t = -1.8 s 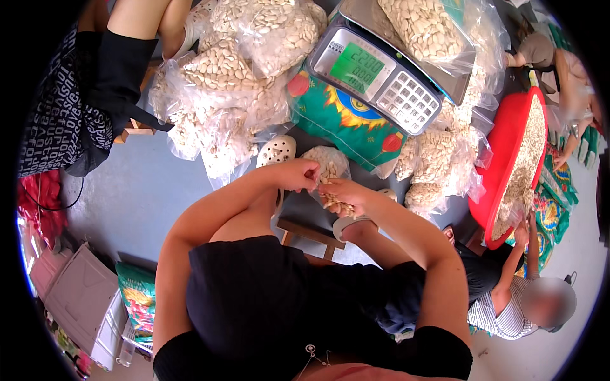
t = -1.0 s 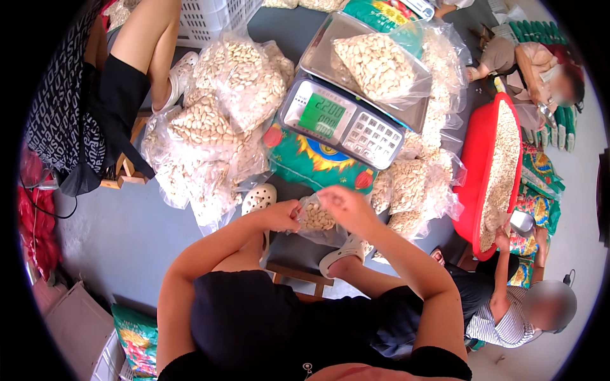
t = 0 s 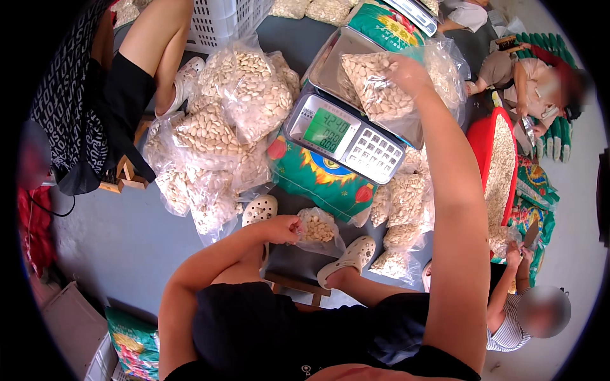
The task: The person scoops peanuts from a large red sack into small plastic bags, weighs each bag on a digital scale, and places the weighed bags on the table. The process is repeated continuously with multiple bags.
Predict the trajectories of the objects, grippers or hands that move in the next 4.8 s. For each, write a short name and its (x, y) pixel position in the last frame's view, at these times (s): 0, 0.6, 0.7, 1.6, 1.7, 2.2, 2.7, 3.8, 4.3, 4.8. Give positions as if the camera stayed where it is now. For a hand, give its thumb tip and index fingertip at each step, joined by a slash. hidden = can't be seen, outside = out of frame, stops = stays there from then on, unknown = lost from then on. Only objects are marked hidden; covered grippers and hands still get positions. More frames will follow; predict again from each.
right hand: (387, 75)/(389, 62) (433, 122)/(437, 118) (397, 174)/(401, 170) (418, 128)/(418, 125) (424, 107)/(423, 102) (378, 86)/(373, 61) (412, 61)/(415, 57) (315, 236)/(316, 228) (420, 100)/(419, 93) (370, 77)/(378, 58)

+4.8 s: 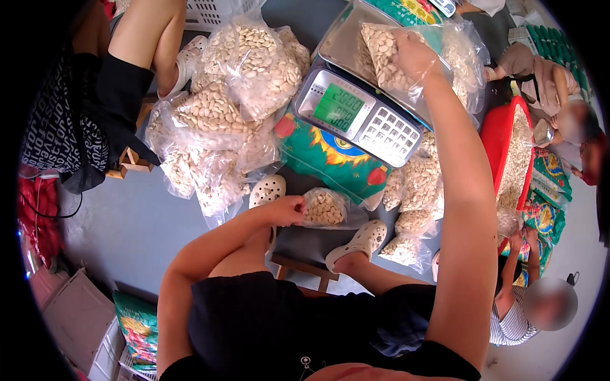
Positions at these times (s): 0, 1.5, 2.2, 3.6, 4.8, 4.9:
filled clear bag of seeds: (393, 57) (397, 56) (397, 56) (400, 57) (227, 108) (227, 108)
right hand: (389, 54)/(397, 35) (322, 207)/(317, 213) (332, 218)/(330, 222) (433, 63)/(433, 80) (367, 143)/(367, 131) (394, 142)/(395, 131)

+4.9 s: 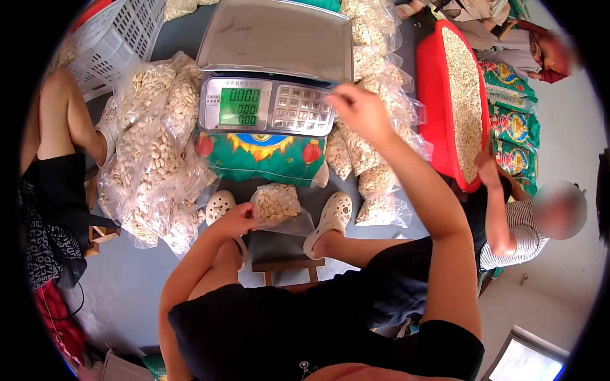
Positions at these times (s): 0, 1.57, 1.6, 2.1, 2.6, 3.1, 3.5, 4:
filled clear bag of seeds: hidden (298, 36) (297, 36) (273, 39) (273, 39) (283, 35) (281, 38) (288, 38)
right hand: (303, 115)/(301, 104) outside outside (299, 206)/(297, 202) (338, 38)/(335, 19) (308, 26)/(331, 9) (299, 26)/(307, 25) (316, 41)/(318, 38)

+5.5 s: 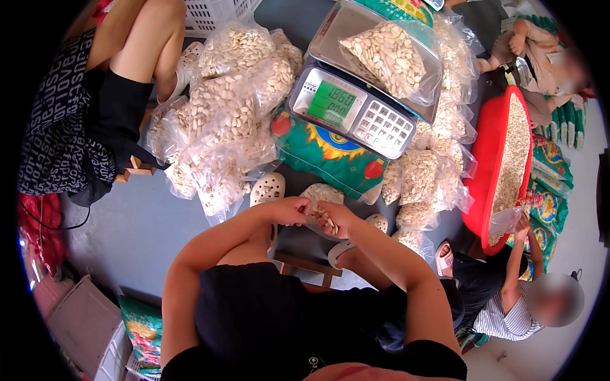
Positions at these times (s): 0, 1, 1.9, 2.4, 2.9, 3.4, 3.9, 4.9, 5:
right hand: (319, 204)/(315, 211) (391, 49)/(396, 51) (337, 201)/(339, 207) (422, 99)/(421, 96) (380, 46)/(391, 45) (436, 60)/(430, 67) (327, 210)/(330, 217) (429, 65)/(423, 70) (426, 52)/(423, 66)

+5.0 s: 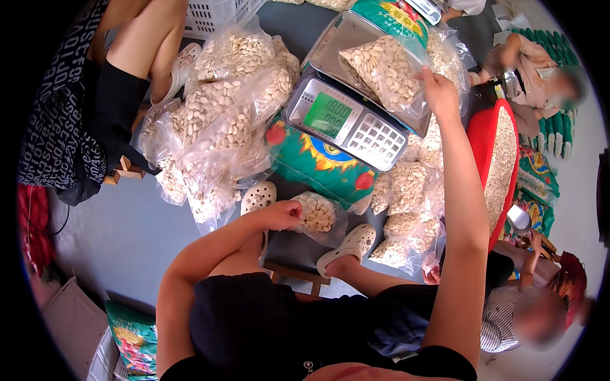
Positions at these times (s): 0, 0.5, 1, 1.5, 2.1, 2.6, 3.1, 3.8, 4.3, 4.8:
filled clear bag of seeds: (386, 72) (393, 70) (266, 60) (237, 72) stops
filled clear bag of seeds: (393, 252) (393, 252) (393, 252) (393, 252) (393, 252) (413, 261) (465, 130) (395, 73) stops
right hand: (422, 67)/(418, 80) (434, 42)/(426, 48) outside/(292, 15) (363, 154)/(362, 146) (399, 261)/(415, 244) (430, 265)/(432, 266) (506, 145)/(500, 140) (457, 99)/(458, 96) (435, 92)/(436, 92) (411, 87)/(412, 86)

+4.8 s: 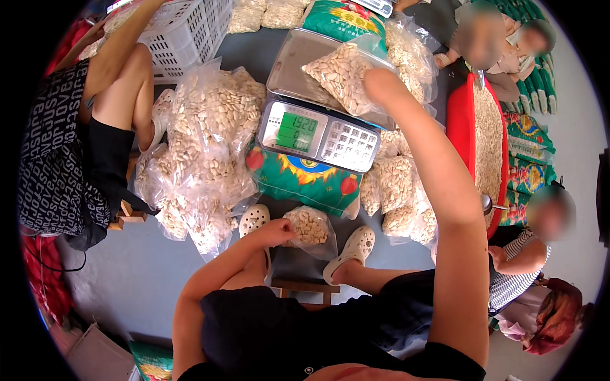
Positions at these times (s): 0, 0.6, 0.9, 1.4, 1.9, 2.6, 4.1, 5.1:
right hand: (368, 86)/(370, 85) (339, 72)/(348, 47) (343, 68)/(350, 56) (388, 47)/(387, 46) (306, 232)/(308, 221) (387, 71)/(383, 68) (412, 56)/(409, 46) (388, 140)/(385, 132)

